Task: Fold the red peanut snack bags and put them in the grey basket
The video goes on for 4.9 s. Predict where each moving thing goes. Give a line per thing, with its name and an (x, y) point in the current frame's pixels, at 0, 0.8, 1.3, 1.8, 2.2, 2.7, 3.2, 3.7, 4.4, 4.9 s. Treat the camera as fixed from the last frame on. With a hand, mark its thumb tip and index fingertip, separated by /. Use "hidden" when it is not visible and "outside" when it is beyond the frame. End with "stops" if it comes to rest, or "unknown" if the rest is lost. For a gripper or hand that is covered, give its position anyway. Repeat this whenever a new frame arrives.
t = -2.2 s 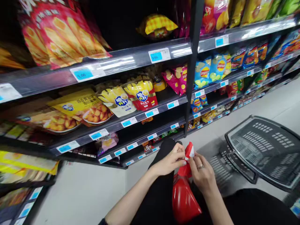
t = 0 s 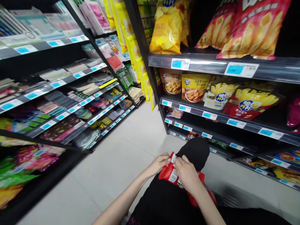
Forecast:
red peanut snack bag: (172, 171) (178, 179) (178, 180) (170, 187) (170, 188) (173, 192) (175, 186) (175, 186) (196, 194) (207, 164)
left hand: (173, 159)/(168, 166) (171, 162)/(170, 171) (166, 164)/(167, 172) (182, 180)/(183, 172) (181, 183)/(184, 180) (185, 181)/(186, 179) (188, 172)/(183, 175) (188, 175)/(182, 167) (178, 220)/(188, 191) (194, 165)/(191, 162)
right hand: (175, 163)/(176, 166) (190, 179)/(191, 184) (197, 183)/(192, 180) (185, 180)/(183, 181) (193, 187)/(188, 181) (194, 185)/(187, 180) (195, 172)/(194, 177) (193, 173)/(193, 163) (206, 162)/(204, 160) (225, 152)/(223, 149)

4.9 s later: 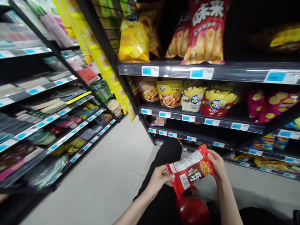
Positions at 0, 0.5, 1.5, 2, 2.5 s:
red peanut snack bag: (191, 171) (204, 171) (202, 170) (203, 169) (205, 165)
left hand: (177, 175)/(176, 172) (188, 172)/(187, 166) (184, 170)/(183, 167) (187, 175)/(183, 174) (183, 166)/(179, 160)
right hand: (207, 152)/(205, 150) (222, 158)/(220, 155) (222, 159)/(223, 157) (227, 162)/(227, 161) (223, 167)/(225, 157)

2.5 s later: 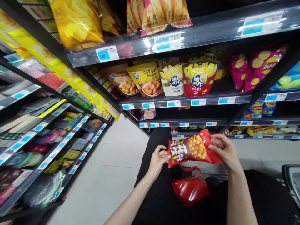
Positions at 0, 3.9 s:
red peanut snack bag: (192, 149) (176, 144)
grey shopping basket: (293, 184) (271, 202)
left hand: (171, 155)/(168, 150) (180, 144)/(180, 139)
right hand: (209, 146)/(211, 136) outside

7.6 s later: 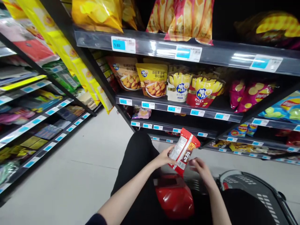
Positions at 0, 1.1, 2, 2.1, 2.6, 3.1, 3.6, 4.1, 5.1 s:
red peanut snack bag: (184, 151) (187, 163) (184, 170) (183, 171) (184, 172) (185, 169) (185, 169) (189, 161) (193, 155)
left hand: (179, 166)/(179, 146) (186, 164)/(188, 158) (184, 164)/(185, 164) (184, 165)/(184, 165) (184, 166)/(186, 165) (186, 164)/(185, 165) (186, 164)/(184, 163) (187, 166)/(185, 156) (180, 150)/(177, 155)
right hand: (192, 160)/(192, 162) (195, 164)/(194, 162) (192, 164)/(190, 162) (191, 164)/(189, 164) (190, 164)/(188, 166) (193, 163)/(190, 164) (190, 166)/(187, 164) (199, 162)/(196, 162) (210, 162)/(212, 161)

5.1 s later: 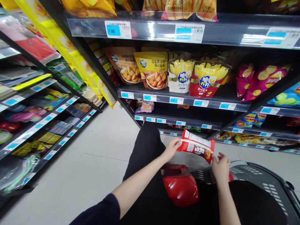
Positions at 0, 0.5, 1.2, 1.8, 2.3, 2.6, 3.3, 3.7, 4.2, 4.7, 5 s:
red peanut snack bag: (197, 146) (188, 152) (186, 155) (188, 159) (184, 153) (184, 152) (186, 149) (156, 163) (133, 179) (137, 179) (135, 181)
left hand: (183, 141)/(181, 146) (189, 150)/(183, 154) (187, 152)/(184, 156) (188, 153)/(185, 157) (182, 147)/(182, 151) (181, 146)/(180, 149) (178, 146)/(178, 149) (142, 159)/(144, 162) (111, 178)/(113, 176) (113, 182)/(114, 177) (122, 182)/(127, 167)
right hand: (214, 152)/(216, 151) (191, 154)/(188, 148) (189, 155)/(187, 154) (193, 154)/(192, 158) (189, 154)/(189, 156) (194, 154)/(192, 154) (199, 153)/(193, 145) (175, 165)/(169, 156) (153, 174)/(146, 171) (163, 170)/(158, 170) (155, 174)/(153, 177)

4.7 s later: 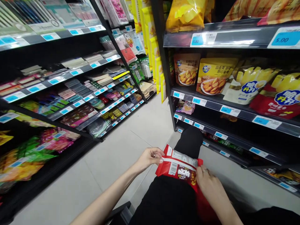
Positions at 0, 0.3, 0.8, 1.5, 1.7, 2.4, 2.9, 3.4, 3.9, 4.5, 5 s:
red peanut snack bag: (180, 168) (180, 169) (184, 168) (188, 174) (183, 177) (181, 179) (182, 179) (182, 179) (183, 181) (190, 184) (192, 179)
left hand: (164, 161)/(163, 157) (173, 165)/(178, 155) (188, 176)/(194, 162) (195, 173)/(196, 172) (195, 174)/(194, 170) (200, 176)/(194, 174) (202, 172)/(199, 172) (201, 169)/(197, 170) (205, 171)/(200, 171) (203, 176)/(200, 170) (198, 168)/(195, 167)
right hand: (203, 173)/(197, 170) (196, 173)/(193, 174) (197, 173)/(194, 170) (198, 178)/(194, 169) (197, 179)/(193, 170) (200, 178)/(194, 172) (202, 173)/(197, 173) (203, 174)/(199, 180) (205, 175)/(198, 176) (208, 169)/(209, 180) (209, 172)/(210, 184)

